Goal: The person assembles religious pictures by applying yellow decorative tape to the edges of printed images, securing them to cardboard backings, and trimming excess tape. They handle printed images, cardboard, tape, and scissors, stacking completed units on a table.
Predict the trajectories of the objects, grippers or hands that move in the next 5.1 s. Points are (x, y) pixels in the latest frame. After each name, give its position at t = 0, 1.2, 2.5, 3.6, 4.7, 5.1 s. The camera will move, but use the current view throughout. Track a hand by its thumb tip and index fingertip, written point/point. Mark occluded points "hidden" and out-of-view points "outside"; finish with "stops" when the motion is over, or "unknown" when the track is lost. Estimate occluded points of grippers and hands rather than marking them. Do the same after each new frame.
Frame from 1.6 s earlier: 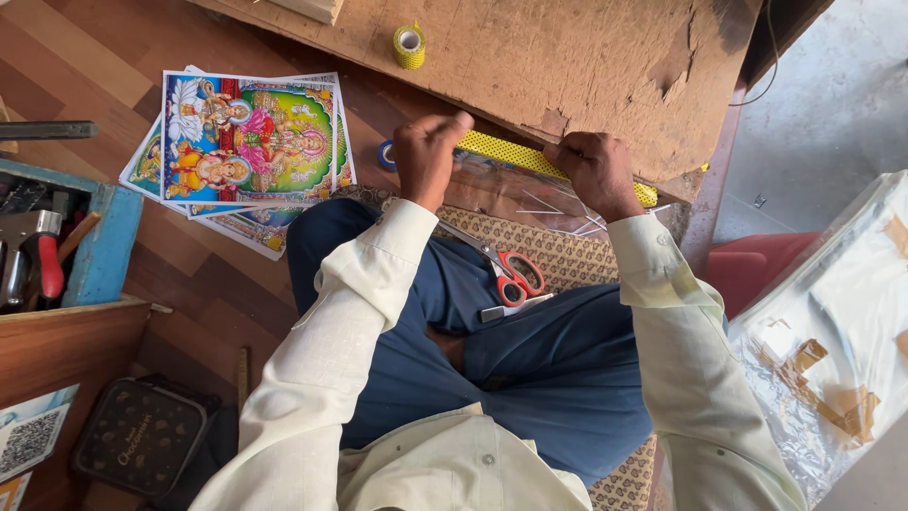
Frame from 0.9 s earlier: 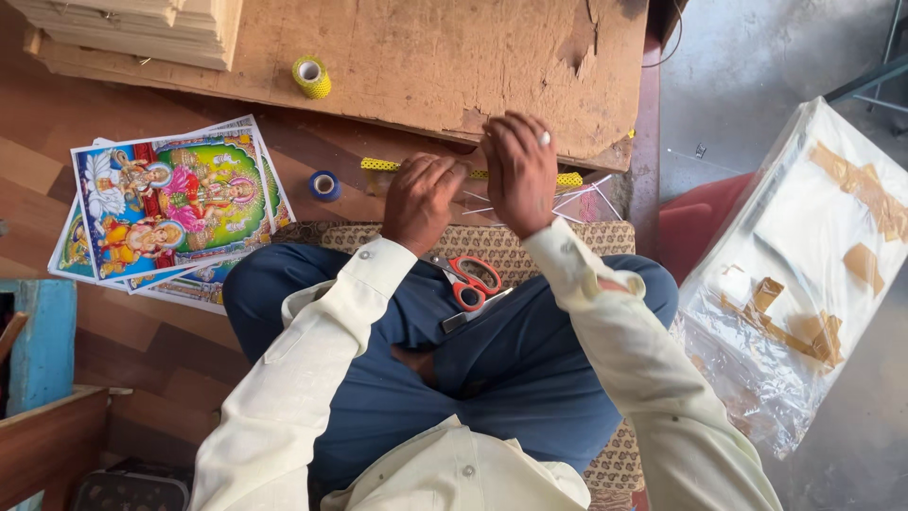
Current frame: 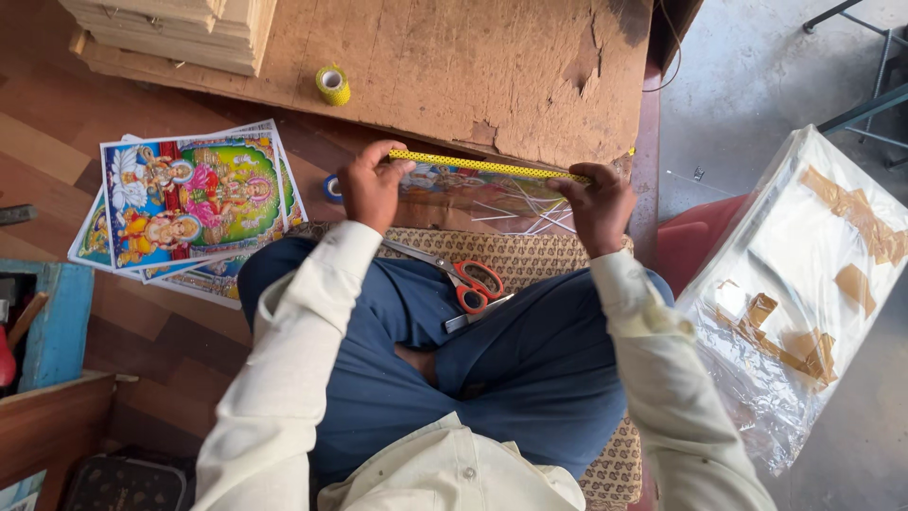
yellow-edged picture board: (482, 176) (468, 221) (468, 262) (498, 187) (521, 200) (481, 161)
left hand: (410, 158)/(401, 142) (457, 139)/(450, 101) (381, 105)/(377, 96) (447, 233)/(449, 217) (445, 231)/(446, 207) (439, 228)/(432, 196)
right hand: (552, 181)/(572, 170) (461, 176)/(468, 149) (610, 246)/(576, 244) (628, 209)/(605, 194) (583, 277)/(527, 223) (526, 247)/(519, 239)

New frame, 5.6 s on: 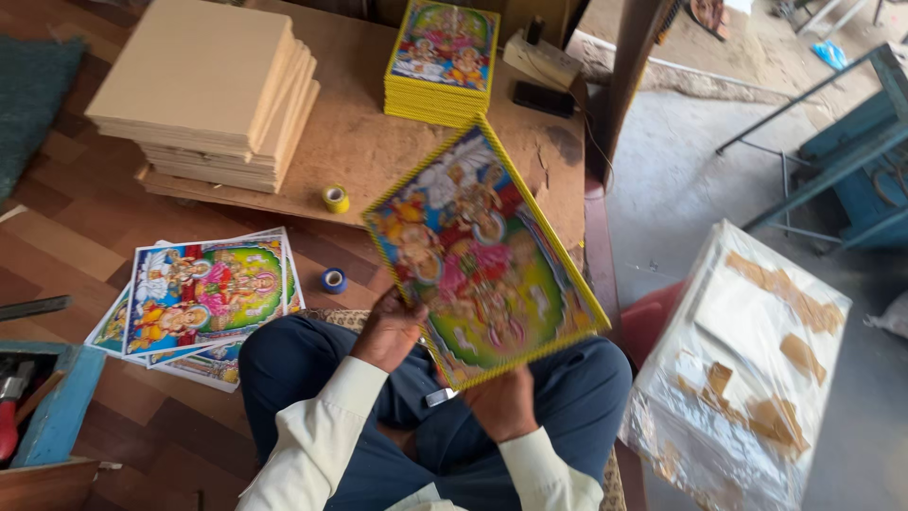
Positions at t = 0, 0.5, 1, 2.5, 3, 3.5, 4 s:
yellow-edged picture board: (485, 255) (475, 208) (456, 62) (448, 49) stops
cardboard backing board: (194, 67) (194, 67) (194, 67) (194, 67) (201, 64) (186, 65) (228, 75)
left hand: (420, 313)/(424, 285) (372, 264)/(407, 245) (401, 100)/(395, 80) (375, 197)/(359, 169) (270, 142)/(201, 140) (214, 125)/(210, 129) (261, 147)/(258, 145)
right hand: (506, 345)/(466, 344) (532, 291)/(526, 276) (508, 114)/(514, 104) (492, 299)/(487, 276) (500, 285)/(505, 273) (487, 281)/(495, 272) (473, 274)/(481, 264)

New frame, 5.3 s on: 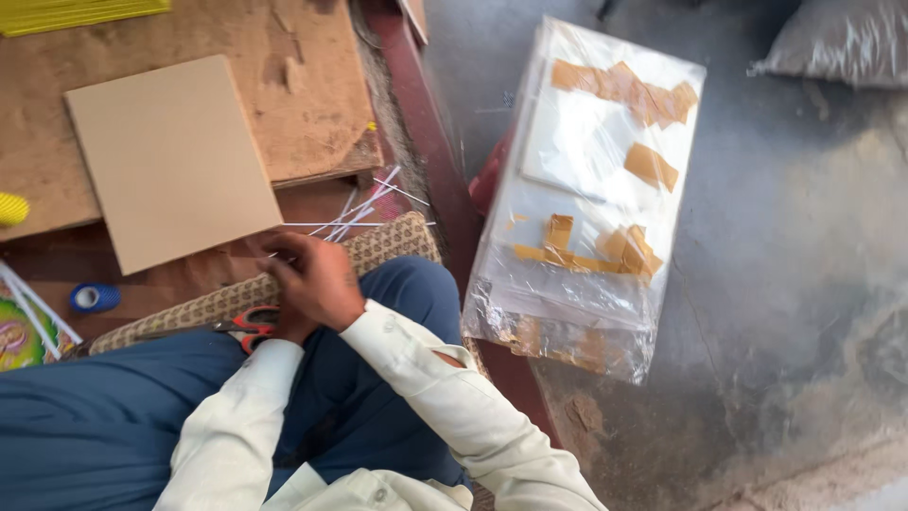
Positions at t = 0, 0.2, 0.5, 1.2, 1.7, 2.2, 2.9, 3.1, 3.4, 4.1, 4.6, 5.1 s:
printed deity picture: (14, 324) (14, 324) (14, 324) (73, 312) (70, 320) outside (46, 83) (246, 169) (261, 192) (259, 166) (256, 163) (246, 164)
red-handled scissors: (241, 328) (241, 328) (241, 328) (241, 328) (241, 328) (241, 328) (241, 328) (241, 328) (241, 328) (259, 334) (244, 342) (266, 379)
left hand: (333, 267)/(322, 254) (374, 273)/(361, 256) (212, 290)/(179, 274) (34, 365)/outside (38, 375)/outside outside (13, 194)/outside (201, 240)/(190, 242) (266, 263)/(276, 259) (248, 247)/(252, 259) (197, 232)/(207, 231) (236, 248)/(231, 243)
right hand: (265, 264)/(268, 246) (306, 240)/(300, 231) (327, 239)/(328, 224) (348, 210)/(351, 197) (345, 221)/(348, 205) (329, 238)/(333, 223) (291, 270)/(293, 253) (299, 278)/(293, 260) (323, 276)/(324, 260) (330, 325)/(312, 293) (307, 339)/(296, 305) (335, 361)/(323, 364)

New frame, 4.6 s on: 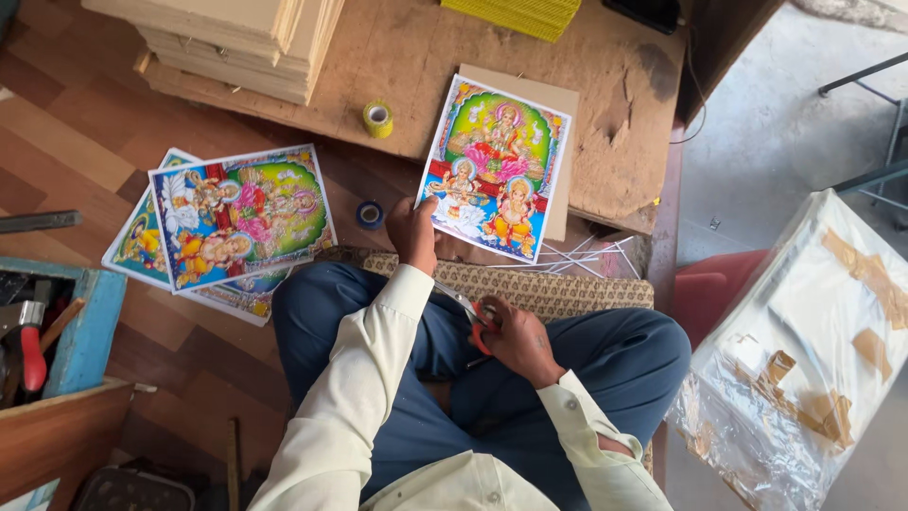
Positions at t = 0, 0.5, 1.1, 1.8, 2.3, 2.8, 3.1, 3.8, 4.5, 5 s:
printed deity picture: (494, 168) (486, 164) (488, 162) (486, 172) (487, 171) (490, 173) (501, 183) (509, 190) (514, 191) (515, 200)
red-handled scissors: (475, 315) (514, 362) (509, 317) (513, 312) (511, 312) (513, 317) (522, 306) (527, 305) (533, 300) (551, 285)
left hand: (431, 198)/(433, 200) (450, 226)/(445, 220) (513, 243)/(515, 243) (510, 249)/(512, 245) (511, 248)/(513, 246) (513, 250)/(513, 244) (518, 264)/(518, 256) (524, 273)/(524, 264) (529, 276)/(526, 267) (527, 287)/(525, 265)
right hand: (477, 333)/(483, 300) (520, 370)/(490, 365) (521, 325)/(499, 321) (511, 324)/(504, 311) (507, 323)/(503, 312) (504, 326)/(504, 313) (523, 313)/(510, 309) (528, 308)/(516, 306) (539, 300)/(529, 312) (556, 285)/(542, 298)

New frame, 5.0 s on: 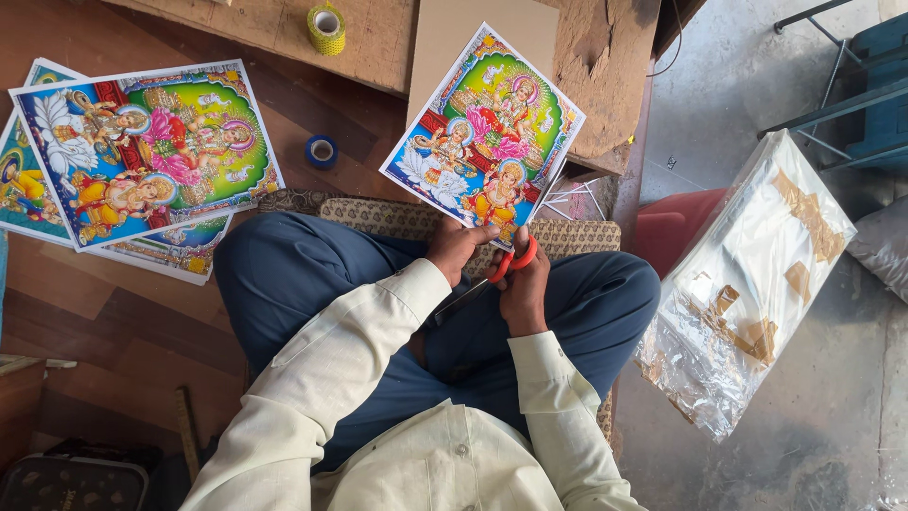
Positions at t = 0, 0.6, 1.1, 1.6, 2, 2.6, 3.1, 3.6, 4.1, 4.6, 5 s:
printed deity picture: (482, 136) (480, 148) (480, 151) (476, 161) (467, 167) (458, 104) (454, 113) (457, 123) stops
red-handled scissors: (528, 230) (533, 222) (534, 222) (539, 214) (540, 216) (528, 238) (495, 275) (495, 270) (496, 273) (493, 276) (502, 261)
left hand: (495, 231)/(492, 207) (487, 239)/(489, 220) (488, 241)/(490, 220) (480, 252)/(481, 236) (460, 252)/(460, 242) (412, 129)/(392, 87) (498, 196)/(499, 194) (500, 206)/(499, 199) (500, 208)/(500, 203) stops
right hand: (526, 228)/(511, 241) (533, 217)/(514, 229) (532, 215)/(520, 232) (537, 209)/(522, 221) (540, 208)/(527, 222) (518, 234)/(511, 230) (503, 280)/(471, 278) (497, 275)/(474, 268) (493, 275)/(473, 270) (485, 278)/(473, 270) (501, 256)/(485, 254)

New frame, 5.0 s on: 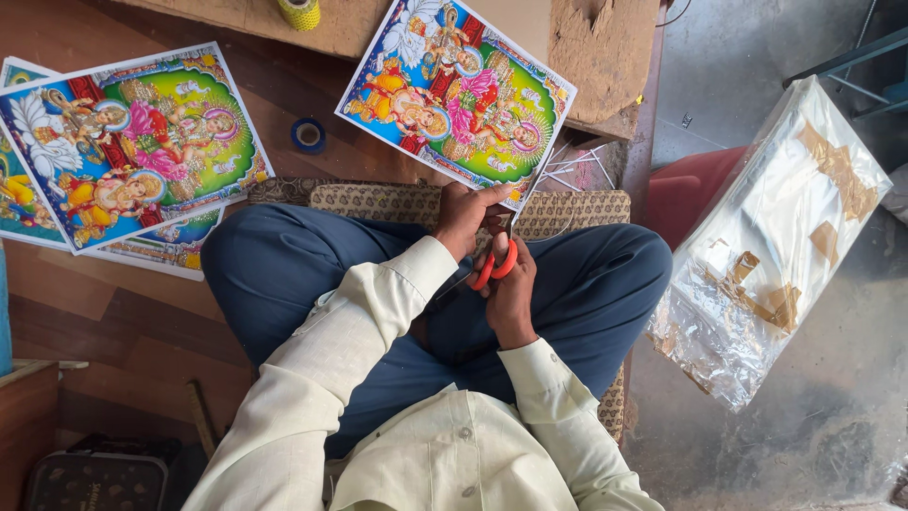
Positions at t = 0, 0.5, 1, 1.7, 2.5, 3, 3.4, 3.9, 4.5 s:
printed deity picture: (457, 99) (465, 102) (465, 104) (467, 113) (459, 74) (447, 82) (451, 82) stops
red-handled scissors: (506, 238) (513, 233) (520, 226) (532, 214) (540, 209) (513, 245) (495, 249) (494, 249) (494, 256)
left hand: (504, 187)/(503, 183) (509, 194)/(507, 186) (509, 198)/(506, 190) (503, 209)/(505, 192) (401, 141)/(387, 132) (479, 168)/(480, 164) (481, 168)/(481, 161) (481, 173)/(480, 165) (481, 177)/(481, 170)
right hand: (505, 234)/(489, 232) (518, 224)/(501, 235) (525, 214)/(509, 230) (540, 198)/(519, 205) (533, 199)/(523, 209) (517, 250)/(489, 244) (496, 252)/(475, 252) (493, 251)/(474, 247) (481, 259)/(474, 248)

